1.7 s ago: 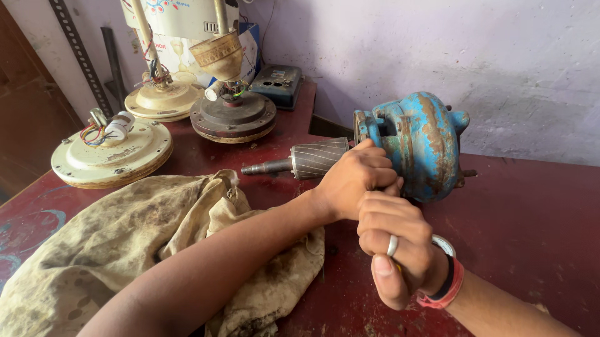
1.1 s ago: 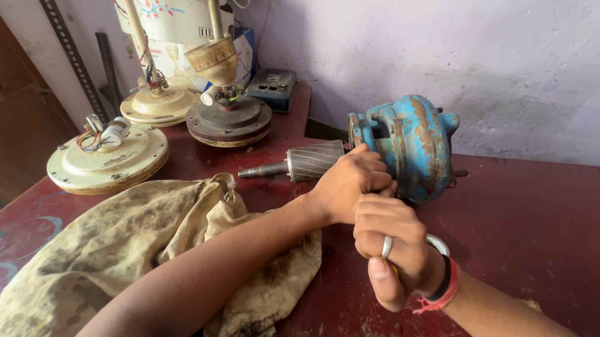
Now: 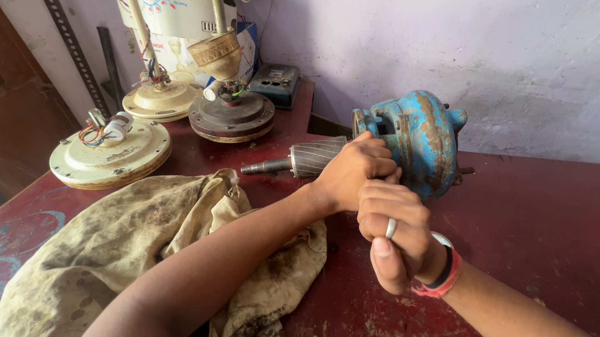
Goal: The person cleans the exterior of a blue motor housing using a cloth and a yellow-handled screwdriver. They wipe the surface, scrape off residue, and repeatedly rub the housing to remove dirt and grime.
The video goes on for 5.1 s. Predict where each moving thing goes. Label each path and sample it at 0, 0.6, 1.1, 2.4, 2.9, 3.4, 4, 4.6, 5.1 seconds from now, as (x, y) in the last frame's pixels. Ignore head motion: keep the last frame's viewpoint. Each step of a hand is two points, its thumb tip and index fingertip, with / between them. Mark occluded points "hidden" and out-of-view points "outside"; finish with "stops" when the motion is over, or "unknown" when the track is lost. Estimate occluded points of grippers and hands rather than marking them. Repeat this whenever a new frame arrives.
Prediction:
yellow-handled screwdriver: hidden (401, 266) (406, 261) hidden hidden (385, 257) (334, 235) (391, 288) (391, 288)
green sandpaper strip: hidden hidden hidden hidden hidden hidden (402, 249) (426, 254) (422, 243)
black tape roll: (439, 245) (439, 245) (439, 245) (439, 245) (439, 245) (439, 245) (442, 252) (444, 246) (451, 240)
left hand: (396, 182)/(377, 187) (397, 202)/(392, 192) (408, 185)/(383, 191) (406, 187)/(389, 189) (404, 188)/(392, 188) (396, 188)/(373, 190) (312, 230)/(317, 219) (401, 258)/(422, 228) (404, 252)/(418, 227)
right hand: (376, 246)/(383, 246) (377, 251)/(387, 250) (379, 251)/(385, 250) (383, 243)/(389, 246) (378, 248)/(389, 250) (362, 244)/(365, 242) (428, 232)/(434, 224) (424, 246)/(433, 237) (427, 236)/(428, 226)

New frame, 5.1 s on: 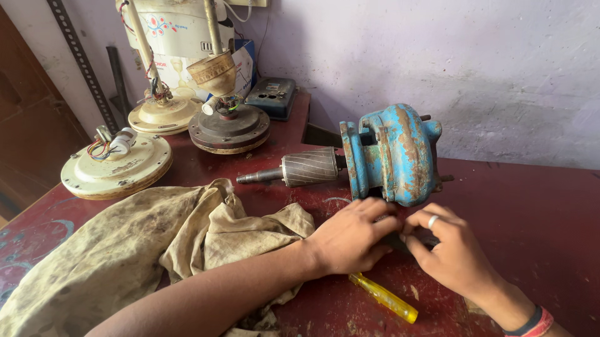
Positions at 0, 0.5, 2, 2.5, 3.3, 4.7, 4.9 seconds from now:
yellow-handled screwdriver: (369, 286) (369, 286) (369, 286) (369, 286) (348, 284) (488, 220) (488, 221)
stained beige cloth: (159, 243) (159, 243) (159, 243) (159, 243) (180, 282) (197, 246) (195, 250)
green sandpaper strip: (401, 243) (348, 137) (338, 141) (399, 229) (427, 267) stops
black tape roll: (427, 240) (432, 238) hidden hidden (434, 251) stops
left hand: (383, 251)/(395, 228) (329, 134)/(328, 129) (345, 162)/(332, 157) (401, 249)/(409, 246) (251, 226)/(252, 221) (360, 164)/(344, 186) (366, 194)/(350, 200)
right hand: (406, 236)/(406, 227) (405, 227)/(406, 217) (385, 248)/(385, 240) (383, 247)/(394, 232) (356, 294)/(367, 259) (482, 211)/(495, 216) (481, 211)/(493, 219)

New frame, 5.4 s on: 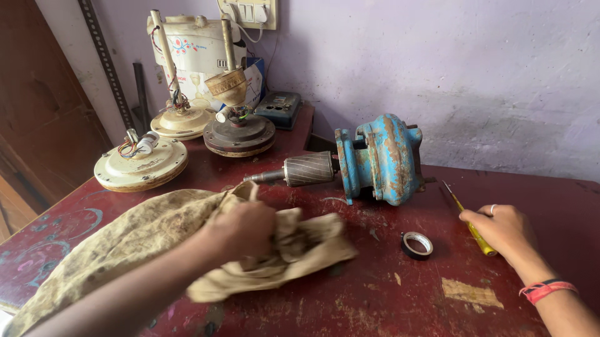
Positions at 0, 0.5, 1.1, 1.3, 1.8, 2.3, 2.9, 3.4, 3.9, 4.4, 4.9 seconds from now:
stained beige cloth: (173, 239) (171, 234) (191, 236) (195, 234) (187, 239) stops
green sandpaper strip: (395, 241) (395, 241) hidden hidden hidden (360, 191) (347, 156) (355, 161) (345, 160) (358, 156) hidden
left hand: (264, 243)/(260, 239) (296, 236)/(317, 219) (315, 220)/(333, 218) (322, 229)/(335, 228) (305, 241)/(317, 234) (369, 173)/(347, 193) (350, 151)/(338, 170) (366, 159)/(353, 154) (353, 164)/(330, 141) (364, 178)/(364, 166) (362, 178)/(365, 161)
right hand: (464, 215)/(475, 220) (459, 221)/(474, 226) (332, 315)/(328, 304) (335, 309)/(334, 300) (320, 322)/(319, 300) (367, 203)/(362, 197) (338, 214)/(333, 208) (338, 224)/(335, 219) (336, 229)/(337, 226) (333, 229)/(331, 225) (333, 231)/(331, 226)

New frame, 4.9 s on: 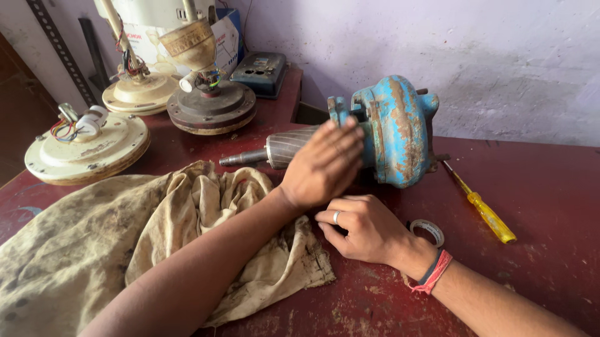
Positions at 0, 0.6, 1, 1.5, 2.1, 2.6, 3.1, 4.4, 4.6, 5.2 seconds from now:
green sandpaper strip: hidden hidden hidden hidden hidden hidden (357, 145) (346, 139) (338, 149) (358, 155)
left hand: (357, 161)/(362, 140) (351, 160)/(355, 136) (361, 165)/(364, 139) (351, 153)/(354, 126) (341, 154)/(341, 127) (352, 165)/(356, 139) (349, 161)/(355, 134) (345, 158)/(345, 141) (346, 151)/(330, 143) (344, 131)/(338, 136)
right hand: (323, 227)/(321, 221) (368, 203)/(369, 206) (472, 209)/(503, 198) (507, 212)/(518, 211) (523, 205)/(536, 204) (527, 187)/(545, 185) (396, 168)/(416, 156) (399, 169)/(420, 156) stops

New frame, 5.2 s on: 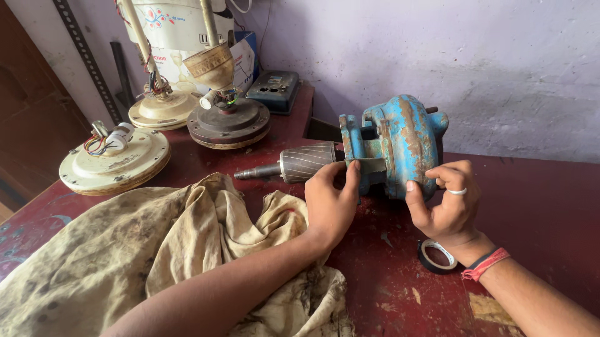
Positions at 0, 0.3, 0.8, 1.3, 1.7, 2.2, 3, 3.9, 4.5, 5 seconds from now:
green sandpaper strip: (369, 168) (367, 166) (369, 150) (366, 157) (367, 156) (364, 146) (367, 166) (362, 141) (367, 170) (367, 155)
left hand: (356, 146)/(350, 150) (354, 147)/(347, 148) (355, 151)/(355, 175) (360, 144)/(347, 173) (357, 147)/(351, 159) (355, 147)/(345, 176) (359, 150)/(343, 177) (348, 137)/(351, 163) (360, 154)/(342, 182) (351, 158)/(360, 176)

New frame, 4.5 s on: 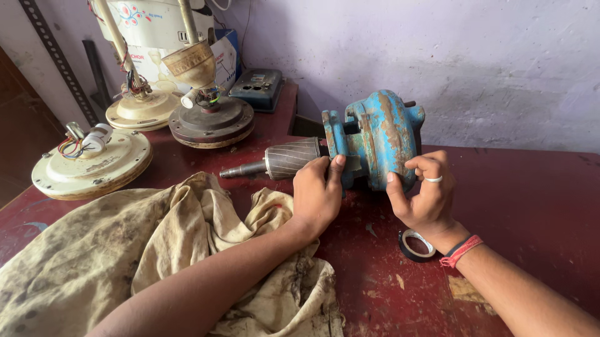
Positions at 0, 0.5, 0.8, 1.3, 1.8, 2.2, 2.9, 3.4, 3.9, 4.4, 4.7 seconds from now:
stained beige cloth: (159, 248) (159, 248) (159, 248) (159, 248) (159, 248) (159, 248) (159, 248) (185, 229) (194, 228) (194, 229) (196, 224)
green sandpaper strip: (351, 164) (350, 149) (353, 165) (345, 141) (354, 165) (349, 151) (377, 226) hidden hidden hidden hidden
left hand: (343, 148)/(326, 176) (335, 153)/(345, 171) (345, 148)/(333, 172) (331, 138)/(326, 166) (343, 147)/(331, 171) (334, 149)/(331, 179) (324, 230)/(302, 213) (322, 134)/(308, 132) (328, 127)/(327, 141) (346, 154)/(337, 156) (340, 136)/(336, 147)

